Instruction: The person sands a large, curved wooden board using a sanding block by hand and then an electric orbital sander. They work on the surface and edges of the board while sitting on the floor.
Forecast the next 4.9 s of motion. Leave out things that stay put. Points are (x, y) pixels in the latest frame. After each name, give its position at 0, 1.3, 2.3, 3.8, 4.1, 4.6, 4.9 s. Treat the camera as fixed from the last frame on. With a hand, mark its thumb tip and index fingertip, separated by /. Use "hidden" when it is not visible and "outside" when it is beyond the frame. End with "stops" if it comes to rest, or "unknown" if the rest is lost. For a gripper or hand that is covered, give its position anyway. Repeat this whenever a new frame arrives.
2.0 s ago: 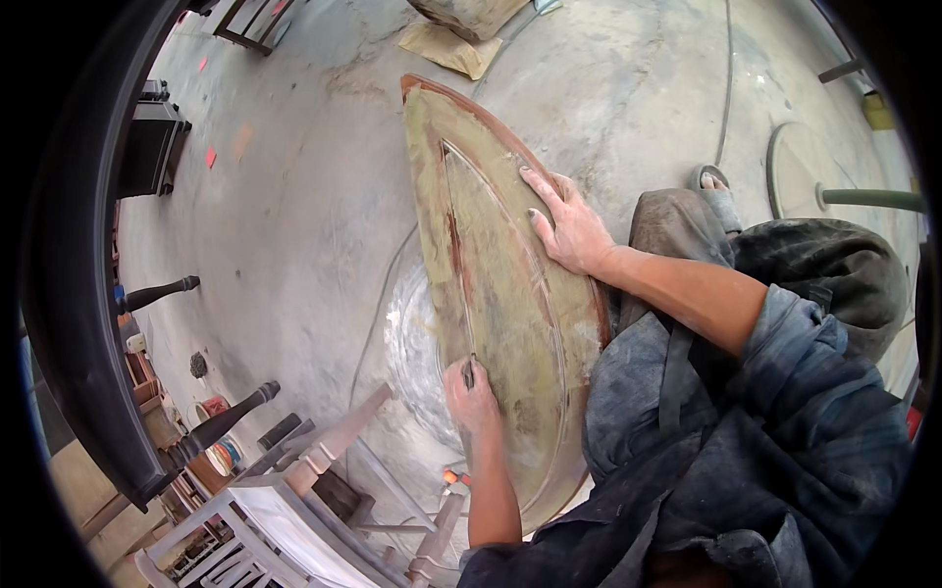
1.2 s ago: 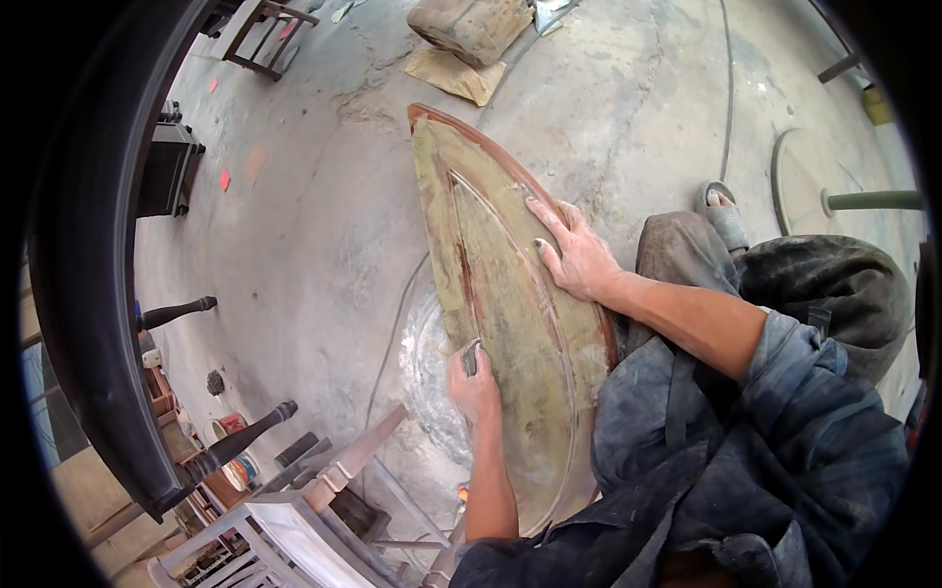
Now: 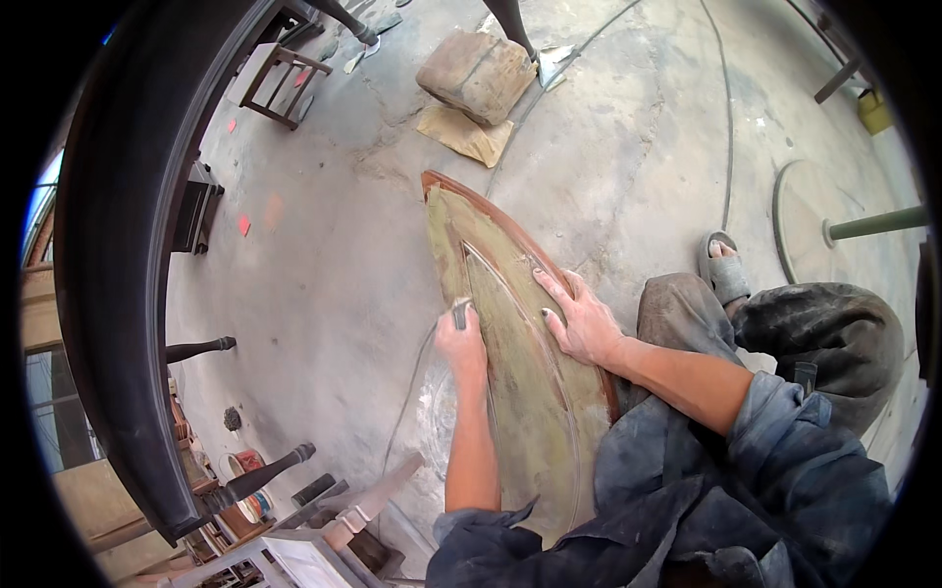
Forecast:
small gray sanding block: (461, 313) (454, 270) (453, 287) (494, 395) (548, 360) (592, 327) (598, 330)
left hand: (470, 310)/(462, 311) (461, 265)/(453, 271) (466, 292)/(456, 290) (500, 389)/(494, 383) (559, 367)/(537, 347) (463, 352)/(437, 339) (469, 353)/(442, 340)
right hand: (552, 315)/(542, 271) (549, 319)/(540, 276) (546, 315)/(539, 271) (547, 309)/(542, 268) (546, 381)/(549, 358) (592, 329)/(599, 312) (593, 335)/(607, 315)

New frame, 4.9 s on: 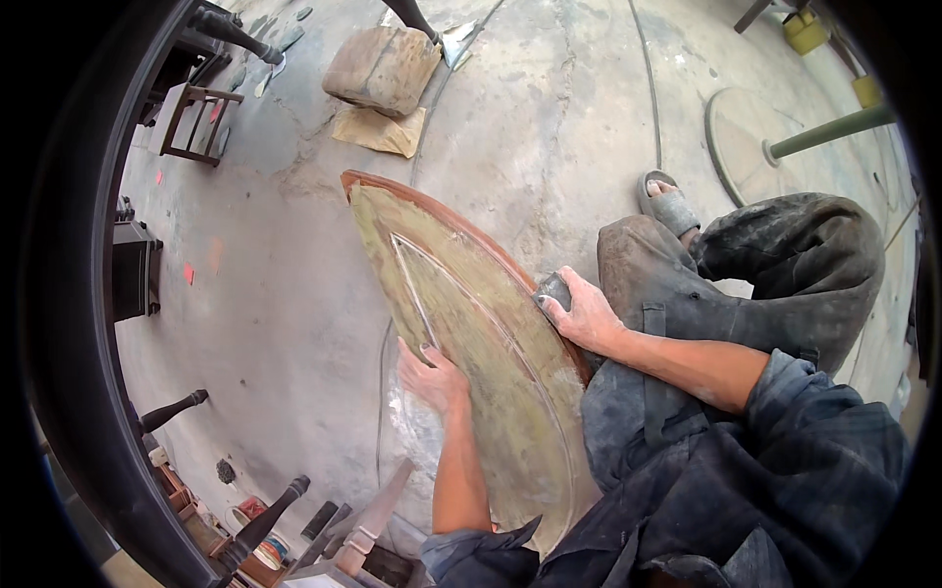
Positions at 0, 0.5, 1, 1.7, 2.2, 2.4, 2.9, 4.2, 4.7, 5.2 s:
small gray sanding block: (552, 293) (561, 296) (555, 297) (526, 264) (452, 187) (480, 219) (415, 166) (367, 159) (371, 160) (472, 209)
left hand: (428, 346)/(398, 339) (431, 346)/(401, 339) (428, 349)/(398, 340) (430, 352)/(401, 344) (438, 345)/(410, 335) (432, 355)/(405, 346) (441, 347)/(412, 337) (443, 355)/(416, 344) stops
right hand: (547, 299)/(558, 276) (553, 301)/(562, 285) (545, 300)/(557, 288) (514, 266)/(525, 256) (451, 192)/(457, 186) (475, 227)/(481, 221) (412, 176)/(416, 170) (368, 169)/(370, 164) (373, 168)/(377, 162) (464, 212)/(469, 206)

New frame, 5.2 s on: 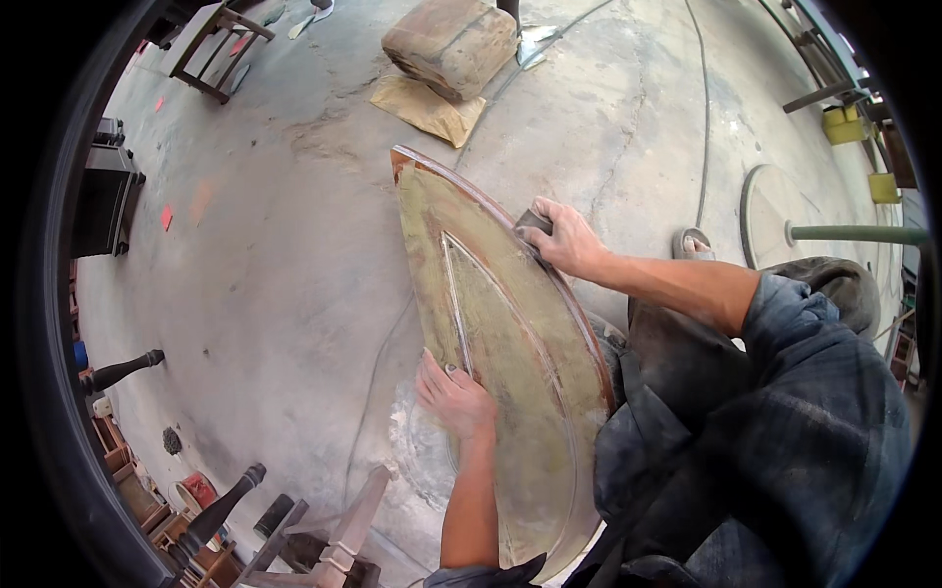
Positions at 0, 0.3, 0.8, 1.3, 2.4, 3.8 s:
small gray sanding block: (531, 226) (554, 267) (496, 188) (552, 247) (604, 362) (599, 358)
left hand: (454, 370)/(425, 353) (450, 371)/(420, 354) (454, 370)/(426, 354) (454, 369)/(426, 350) (443, 365)/(417, 347) (541, 440)/(511, 428)
right hand: (524, 228)/(527, 222) (547, 270)/(557, 264) (488, 197)/(494, 193) (546, 252)/(557, 248) (597, 359)/(610, 355) (613, 333)/(597, 357)

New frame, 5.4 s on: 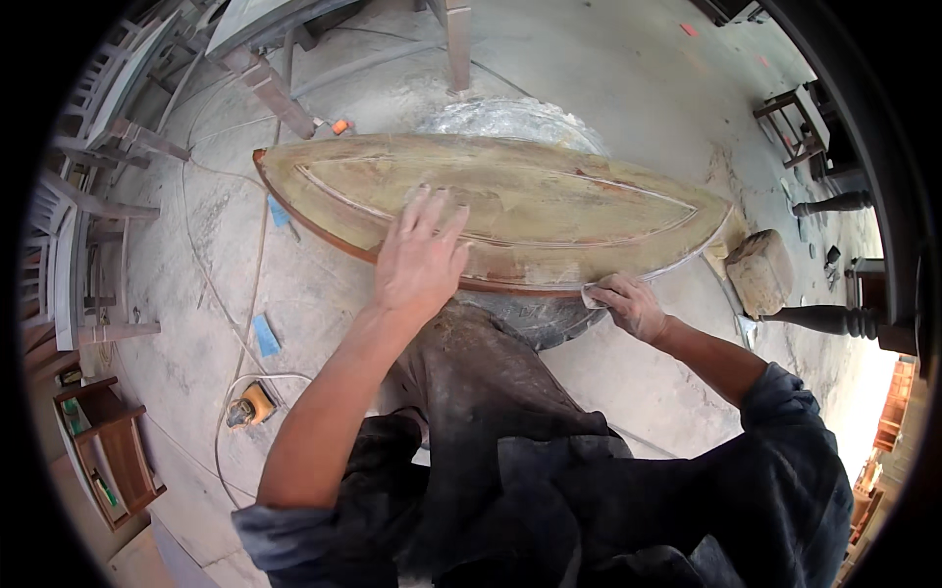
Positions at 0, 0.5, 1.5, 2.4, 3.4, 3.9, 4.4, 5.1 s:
small gray sanding block: (595, 297) (493, 288) (601, 297) (573, 297) (497, 294) (521, 293) (381, 264) (375, 262)
left hand: (462, 243)/(460, 206) (305, 320)/(276, 295) (309, 298)/(288, 276) (308, 325)/(288, 307) (305, 340)/(285, 324) (295, 330)/(276, 315) (291, 326)/(275, 315) (280, 322)/(267, 314)
right hand: (595, 309)/(580, 293) (513, 295)/(497, 285) (617, 306)/(601, 293) (595, 301)/(566, 290) (515, 291)/(484, 284) (543, 295)/(509, 284) (412, 265)/(388, 254) (418, 267)/(387, 255)

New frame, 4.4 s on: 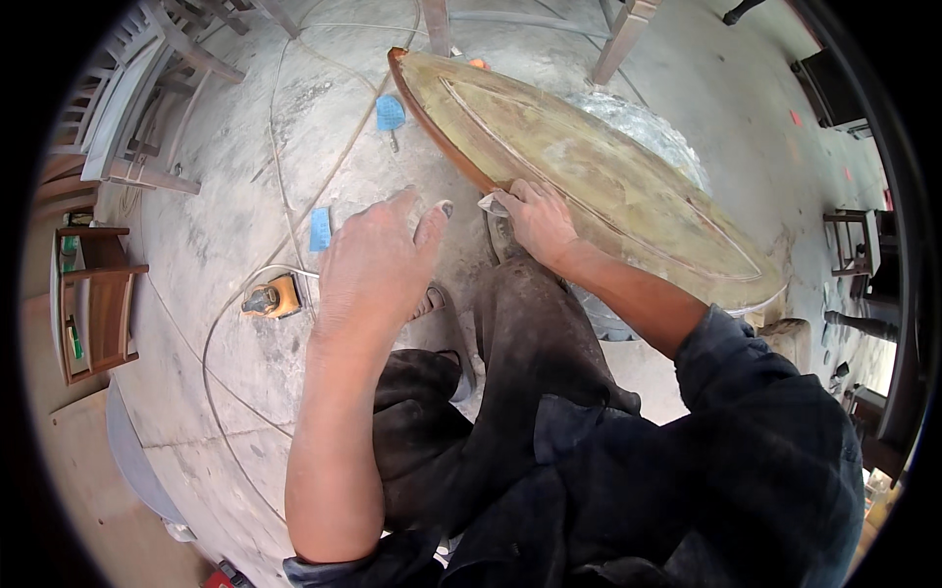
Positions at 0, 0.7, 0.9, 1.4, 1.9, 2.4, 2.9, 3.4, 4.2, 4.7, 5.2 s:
small gray sanding block: (493, 204) (488, 200) (560, 260) (497, 214) (563, 265) (632, 303) (520, 211) (425, 242) (473, 205) (482, 219) (491, 225)
left hand: (435, 215)/(403, 201) (424, 207)/(394, 196) (421, 211)/(389, 198) (430, 205)/(397, 195) (423, 212)/(389, 202) (411, 215)/(379, 206) (475, 215)/(453, 222) (421, 228)/(424, 225) (477, 200)/(480, 202) (486, 211)/(489, 215) (493, 222)/(493, 225)
right hand: (523, 217)/(505, 198) (527, 222)/(503, 199) (568, 254)/(547, 234) (533, 230)/(512, 209) (583, 274)/(566, 252) (634, 309)/(617, 289) (519, 227)/(520, 202) (563, 169)/(566, 140) (602, 171)/(605, 140) (568, 115)/(572, 97) (557, 111)/(552, 106)

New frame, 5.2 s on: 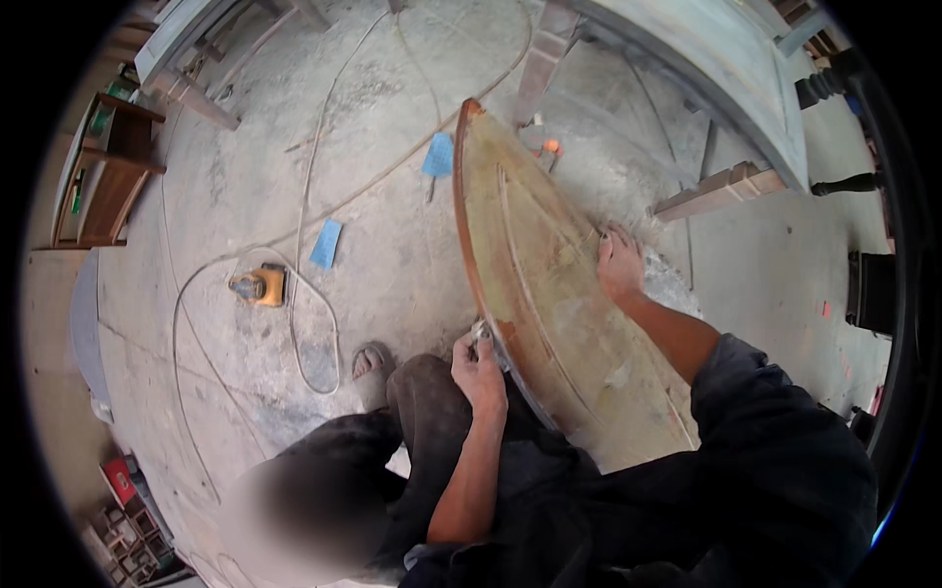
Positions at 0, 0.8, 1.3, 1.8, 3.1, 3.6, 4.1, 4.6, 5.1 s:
small gray sanding block: (480, 335) (472, 292) (486, 317) (478, 295) (448, 183) (455, 174) (452, 114) (454, 124) (441, 143)
left hand: (483, 335)/(482, 335) (479, 296)/(480, 306) (483, 312)/(482, 315) (475, 285)/(474, 289) (452, 184)/(449, 187) (459, 170)/(455, 172) (458, 118)/(454, 119) (461, 123)/(456, 125) (448, 154)/(444, 158)

